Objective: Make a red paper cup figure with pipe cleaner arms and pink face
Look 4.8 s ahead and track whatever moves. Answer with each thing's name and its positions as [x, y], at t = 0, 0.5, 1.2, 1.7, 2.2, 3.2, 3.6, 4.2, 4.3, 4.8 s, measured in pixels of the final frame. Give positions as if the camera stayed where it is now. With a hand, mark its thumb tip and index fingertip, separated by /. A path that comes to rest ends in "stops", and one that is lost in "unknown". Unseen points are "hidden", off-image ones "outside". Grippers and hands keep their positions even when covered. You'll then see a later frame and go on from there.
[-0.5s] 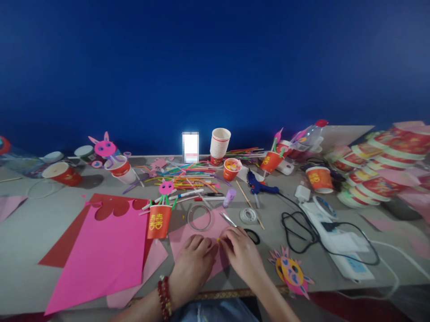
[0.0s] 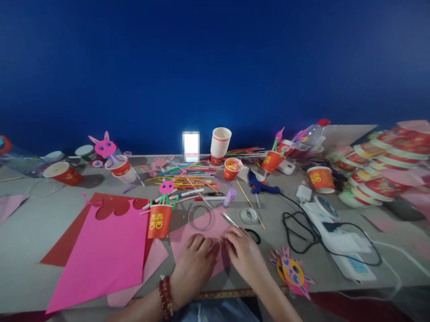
thin roll of white tape: [200, 216] [200, 216] [201, 223] [200, 224] [200, 228] [195, 220] [192, 215] stops
left hand: [214, 256]/[220, 241] [214, 260]/[219, 244] [200, 235]/[206, 236] [199, 239]/[204, 242] [197, 237]/[202, 238] [193, 227]/[195, 230] [190, 234]/[200, 228] [186, 256]/[200, 248] stops
right hand: [230, 241]/[221, 242] [234, 250]/[219, 243] [218, 237]/[212, 228] [214, 234]/[212, 233] [209, 238]/[210, 244] [223, 237]/[221, 241] [208, 241]/[205, 243] [202, 239]/[201, 243] stops

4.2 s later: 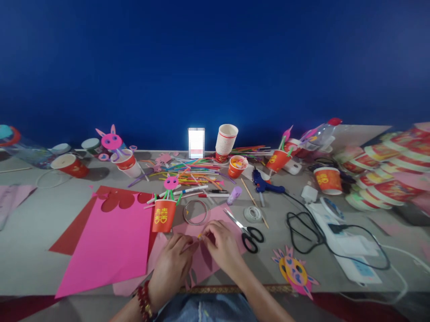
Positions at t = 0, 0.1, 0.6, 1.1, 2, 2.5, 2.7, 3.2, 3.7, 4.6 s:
small yellow paper circle with blue heart: hidden hidden hidden hidden hidden hidden hidden hidden [224, 238] [215, 244]
small yellow paper circle with blue heart: [200, 237] [200, 237] [200, 237] [200, 237] [200, 237] [200, 238] [201, 240] [206, 247] hidden hidden
left hand: [189, 251]/[203, 243] [189, 251]/[203, 244] [189, 250]/[202, 244] [191, 252]/[201, 243] [191, 253]/[202, 242] [192, 252]/[202, 242] [193, 246]/[198, 241] [203, 243]/[203, 250] [201, 240]/[204, 239] [213, 247]/[214, 254]
right hand: [206, 235]/[204, 239] [205, 235]/[204, 239] [204, 235]/[204, 239] [203, 236]/[204, 239] [207, 238]/[200, 230] [207, 239]/[203, 238] [207, 243]/[202, 240] [211, 244]/[205, 239] [233, 243]/[224, 236] [220, 241]/[223, 250]

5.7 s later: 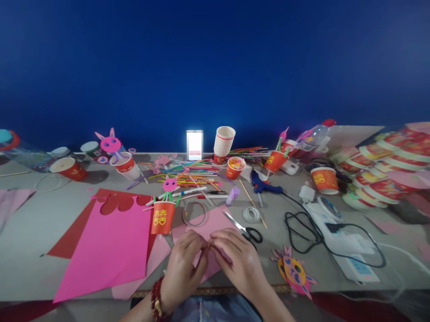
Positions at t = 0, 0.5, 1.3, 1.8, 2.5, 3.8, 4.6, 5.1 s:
left hand: [204, 250]/[210, 254] [206, 252]/[211, 258] [206, 251]/[210, 258] [202, 246]/[204, 257] [203, 245]/[204, 256] [205, 239]/[203, 247] [182, 229]/[183, 222] [168, 219]/[158, 202]
right hand: [218, 245]/[210, 246] [220, 248]/[212, 248] [221, 249]/[210, 250] [239, 231]/[230, 229] [218, 255]/[210, 241] [211, 244]/[213, 249] [211, 243]/[215, 248] [214, 237]/[219, 242]

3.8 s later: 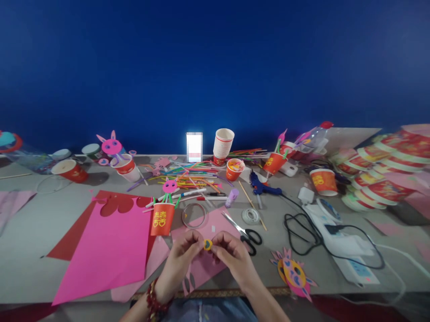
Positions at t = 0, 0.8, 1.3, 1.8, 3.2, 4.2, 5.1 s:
red cup figure with pink face and green arms: [162, 218] [162, 218] [168, 222] [186, 240] [192, 243] stops
small yellow paper circle with blue heart: [208, 244] [206, 247] [211, 240] [214, 216] [213, 208] [216, 210] [217, 209]
left hand: [204, 240]/[202, 248] [182, 230]/[182, 223] [168, 220]/[157, 204] [188, 240]/[177, 219] [196, 243]/[183, 223] stops
right hand: [210, 245]/[212, 250] [210, 244]/[214, 249] [213, 238]/[218, 243] [217, 217]/[220, 224] [215, 212]/[219, 219] [214, 213]/[217, 214] [214, 212]/[214, 215]

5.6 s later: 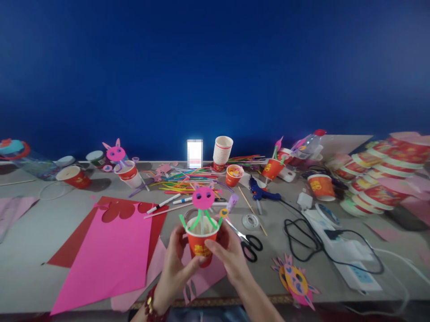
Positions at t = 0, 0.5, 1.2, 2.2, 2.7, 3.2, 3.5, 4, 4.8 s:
red cup figure with pink face and green arms: [202, 244] [226, 252] [209, 251] [211, 238] stops
small yellow paper circle with blue heart: [224, 213] [246, 231] [216, 216] stops
small yellow paper circle with blue heart: hidden hidden [179, 236] [205, 245] [203, 246] [203, 247] [204, 247] [203, 247] [208, 248]
left hand: [199, 249]/[188, 223] [198, 253]/[206, 251] [178, 234]/[178, 235] [200, 246]/[202, 255] [198, 249]/[206, 251] [198, 250]/[205, 252] [197, 250]/[204, 254] [198, 249]/[202, 257] [202, 252]/[207, 259]
right hand: [208, 239]/[210, 220] [227, 255]/[233, 234] [209, 242]/[214, 222] [211, 246]/[210, 249] [210, 247]/[205, 247] [211, 248]/[203, 249] [210, 249]/[203, 250] [211, 248]/[204, 252] [215, 253]/[212, 256]

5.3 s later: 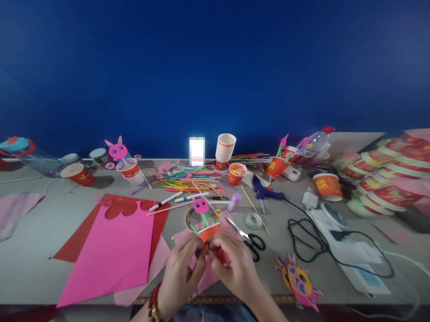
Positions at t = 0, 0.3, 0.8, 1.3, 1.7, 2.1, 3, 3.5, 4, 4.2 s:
left hand: [202, 251]/[206, 258] [200, 255]/[206, 258] [204, 254]/[209, 261] [203, 253]/[209, 258] [205, 254]/[212, 260] [204, 253]/[213, 258] [201, 242]/[199, 251] [204, 248]/[205, 258] stops
right hand: [216, 254]/[212, 256] [214, 255]/[210, 257] [215, 254]/[211, 256] [215, 253]/[210, 256] [214, 250]/[211, 255] [217, 252]/[214, 256] [244, 243]/[238, 239] [211, 247]/[213, 253] [207, 252]/[212, 255] [211, 249]/[216, 254]

